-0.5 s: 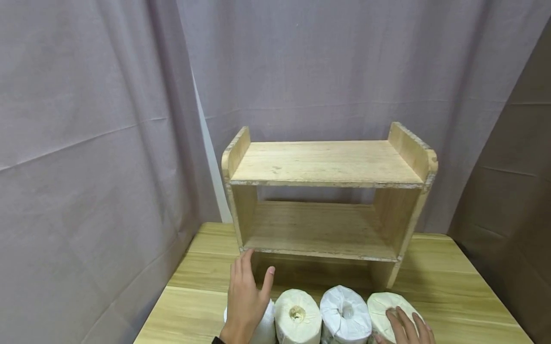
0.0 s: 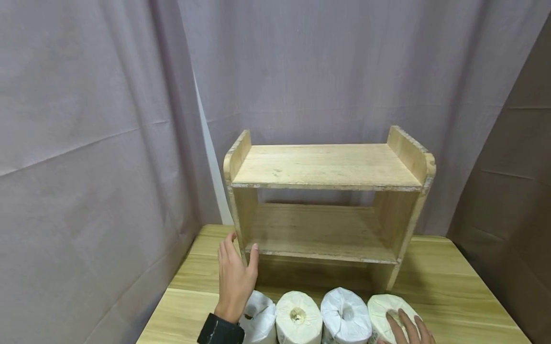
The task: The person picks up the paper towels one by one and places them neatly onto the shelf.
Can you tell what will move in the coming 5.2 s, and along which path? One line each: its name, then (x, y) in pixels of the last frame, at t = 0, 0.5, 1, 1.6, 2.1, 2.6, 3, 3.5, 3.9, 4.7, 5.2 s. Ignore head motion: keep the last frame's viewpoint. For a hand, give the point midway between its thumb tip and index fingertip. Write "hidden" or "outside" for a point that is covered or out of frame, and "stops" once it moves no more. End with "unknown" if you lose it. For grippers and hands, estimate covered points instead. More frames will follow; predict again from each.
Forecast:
cream wrapped paper roll: (393, 323) (393, 323) (393, 323) (393, 323) (393, 323) (393, 323) (393, 319) (401, 318) (403, 308) (385, 264) (368, 239)
left hand: (254, 238) (253, 217) (256, 208) (257, 213) (257, 214) (255, 218) stops

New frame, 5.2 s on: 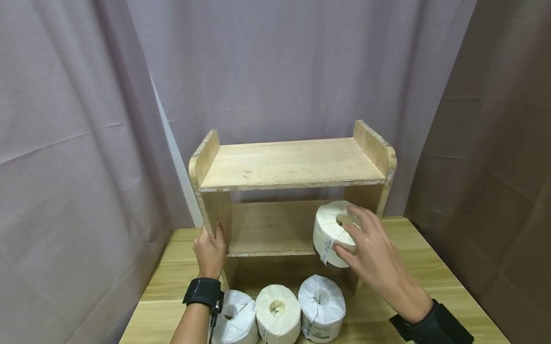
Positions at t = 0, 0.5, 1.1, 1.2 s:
cream wrapped paper roll: (338, 234) (329, 222) (325, 220) (325, 219)
right hand: (346, 235) (333, 217) stops

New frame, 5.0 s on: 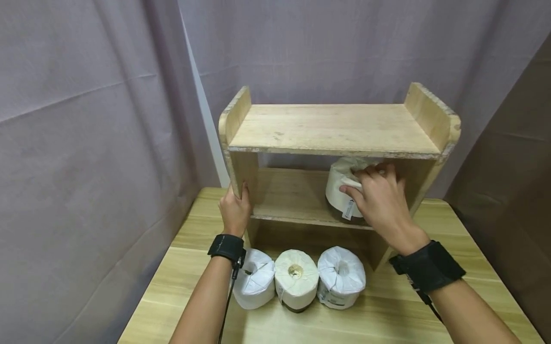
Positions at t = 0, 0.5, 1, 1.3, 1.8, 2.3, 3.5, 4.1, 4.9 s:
right hand: (354, 181) (357, 185) (358, 187) (358, 186) (353, 178) (351, 177) (353, 184) (357, 188) (363, 190)

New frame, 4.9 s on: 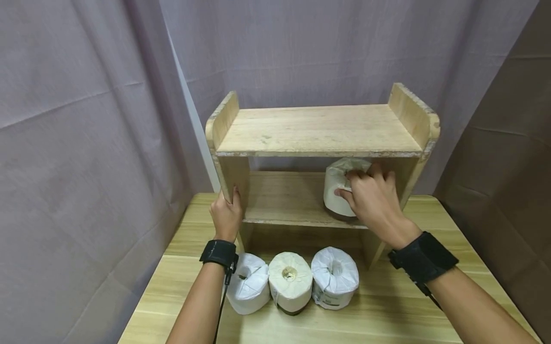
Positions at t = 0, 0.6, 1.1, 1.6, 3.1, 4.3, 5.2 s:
right hand: (351, 189) (352, 189) (353, 186) (349, 185) (342, 177) (349, 186) (356, 184)

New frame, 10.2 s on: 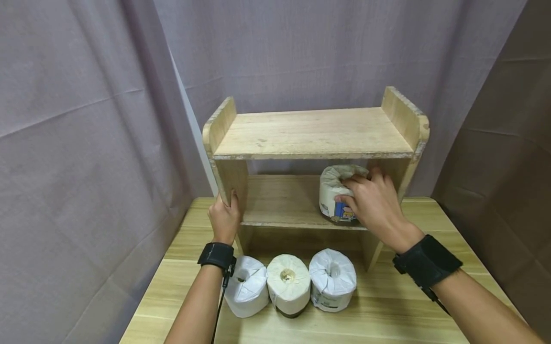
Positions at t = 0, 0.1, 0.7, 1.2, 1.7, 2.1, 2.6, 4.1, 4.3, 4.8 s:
right hand: (347, 190) (346, 190) (347, 189) (348, 191) (352, 193) (352, 196) (354, 210) (349, 238) (347, 243) (341, 256)

